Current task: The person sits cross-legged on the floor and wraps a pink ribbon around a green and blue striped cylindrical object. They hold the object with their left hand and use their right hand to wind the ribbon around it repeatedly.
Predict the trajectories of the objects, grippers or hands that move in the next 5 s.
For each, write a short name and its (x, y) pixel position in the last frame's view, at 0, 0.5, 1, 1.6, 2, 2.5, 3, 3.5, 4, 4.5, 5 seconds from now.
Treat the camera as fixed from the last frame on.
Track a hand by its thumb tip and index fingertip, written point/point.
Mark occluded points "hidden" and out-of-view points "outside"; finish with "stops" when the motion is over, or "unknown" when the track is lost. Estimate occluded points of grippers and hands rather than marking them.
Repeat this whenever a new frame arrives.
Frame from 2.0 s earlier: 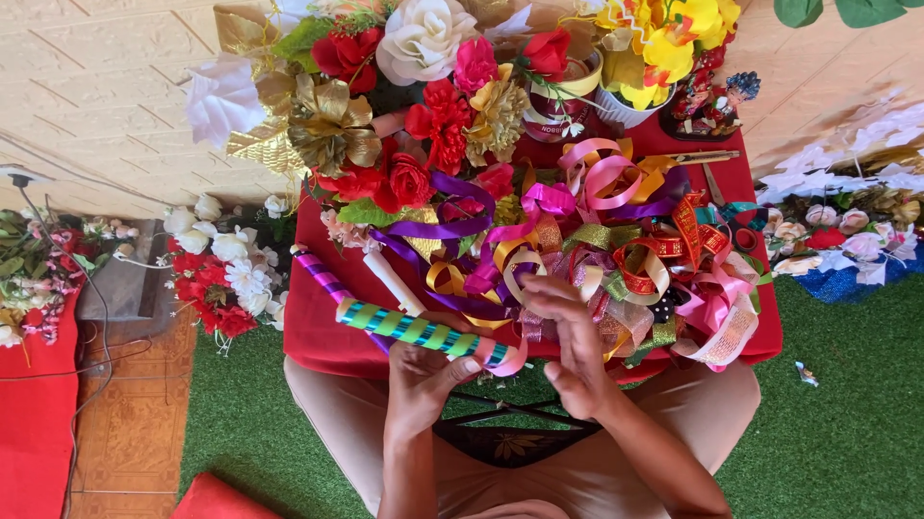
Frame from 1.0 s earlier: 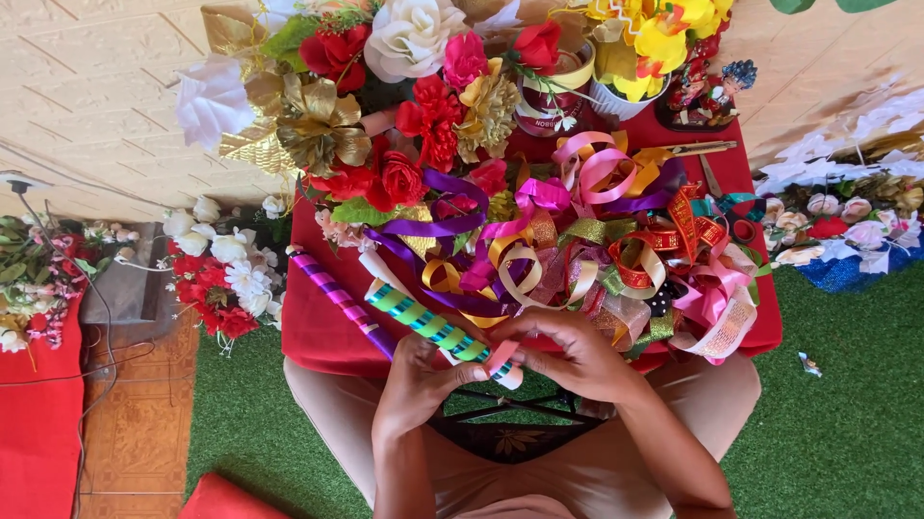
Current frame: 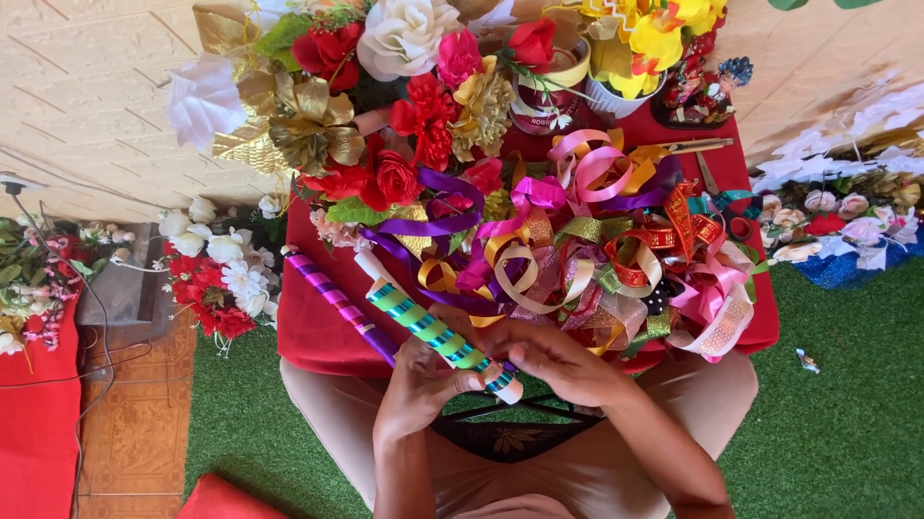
green and blue striped tube: (445, 342) (454, 354) (426, 353) (430, 349) (442, 352) (450, 355) (448, 360) (457, 363) (462, 364) stops
pink ribbon strip: (498, 379) (504, 382) (497, 372) (515, 350) (533, 377) (527, 373) (526, 379) (523, 375) (530, 387) stops
left hand: (489, 376)/(478, 348) (486, 395)/(490, 361) (469, 392)/(466, 354) (476, 385)/(470, 353) (496, 384)/(490, 370) (503, 387)/(488, 366) (491, 408)/(494, 368) (498, 415)/(499, 377) (513, 414)/(508, 384) (515, 413)/(512, 381) (513, 401)/(510, 372)
right hand: (516, 356)/(480, 356) (506, 362)/(516, 376) (487, 373)/(493, 385) (531, 353)/(527, 350) (510, 383)/(525, 367) (514, 388)/(520, 362) (537, 374)/(528, 364) (530, 373)/(525, 362) (524, 390)/(521, 382) stops

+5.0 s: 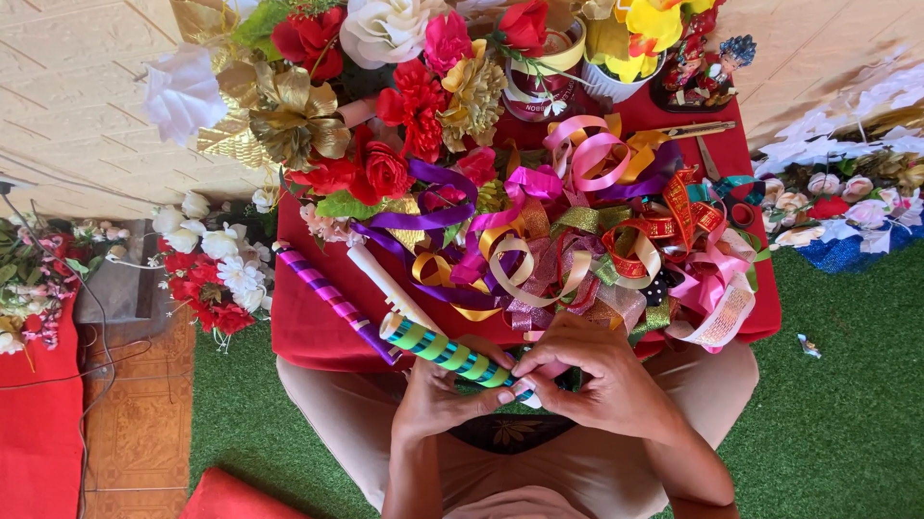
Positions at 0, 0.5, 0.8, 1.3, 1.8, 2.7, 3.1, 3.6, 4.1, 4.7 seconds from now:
green and blue striped tube: (462, 360) (467, 356) (468, 355) (465, 351) (467, 349) (472, 354) (473, 354) (475, 355) (454, 344) (438, 345)
pink ribbon strip: (531, 381) (526, 372) (527, 376) (534, 371) (541, 374) (539, 376) (540, 377) (537, 378) (512, 356) (495, 357)
left hand: (510, 396)/(507, 366) (507, 391)/(506, 366) (507, 395)/(510, 366) (504, 390)/(506, 362) (509, 391)/(509, 379) (512, 400)/(511, 383) (517, 404)/(515, 389) (515, 398)/(514, 368) (500, 371)/(489, 345) (486, 367)/(479, 338)
right hand: (520, 381)/(515, 373) (524, 355)/(512, 354) (527, 359)/(514, 354) (527, 369)/(516, 358) (530, 374)/(514, 360) (532, 373)/(519, 360) (532, 374)/(518, 361) (530, 375)/(516, 359) (523, 378)/(532, 372) (491, 372)/(497, 352)

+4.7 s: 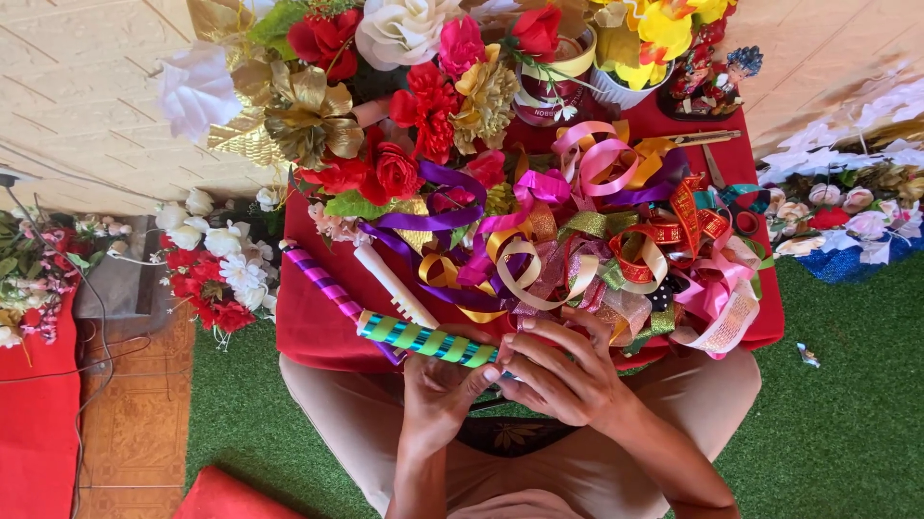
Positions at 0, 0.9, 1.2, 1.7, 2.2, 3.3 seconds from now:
green and blue striped tube: (448, 347) (456, 341) (456, 341) (455, 346) (453, 347) (429, 331)
pink ribbon strip: (504, 360) hidden hidden hidden (505, 360) (487, 338)
left hand: (495, 370)/(488, 342) (502, 356)/(494, 336) (504, 359)/(503, 355) (501, 367)/(500, 340) (500, 370)/(488, 343) (475, 332)/(454, 314)

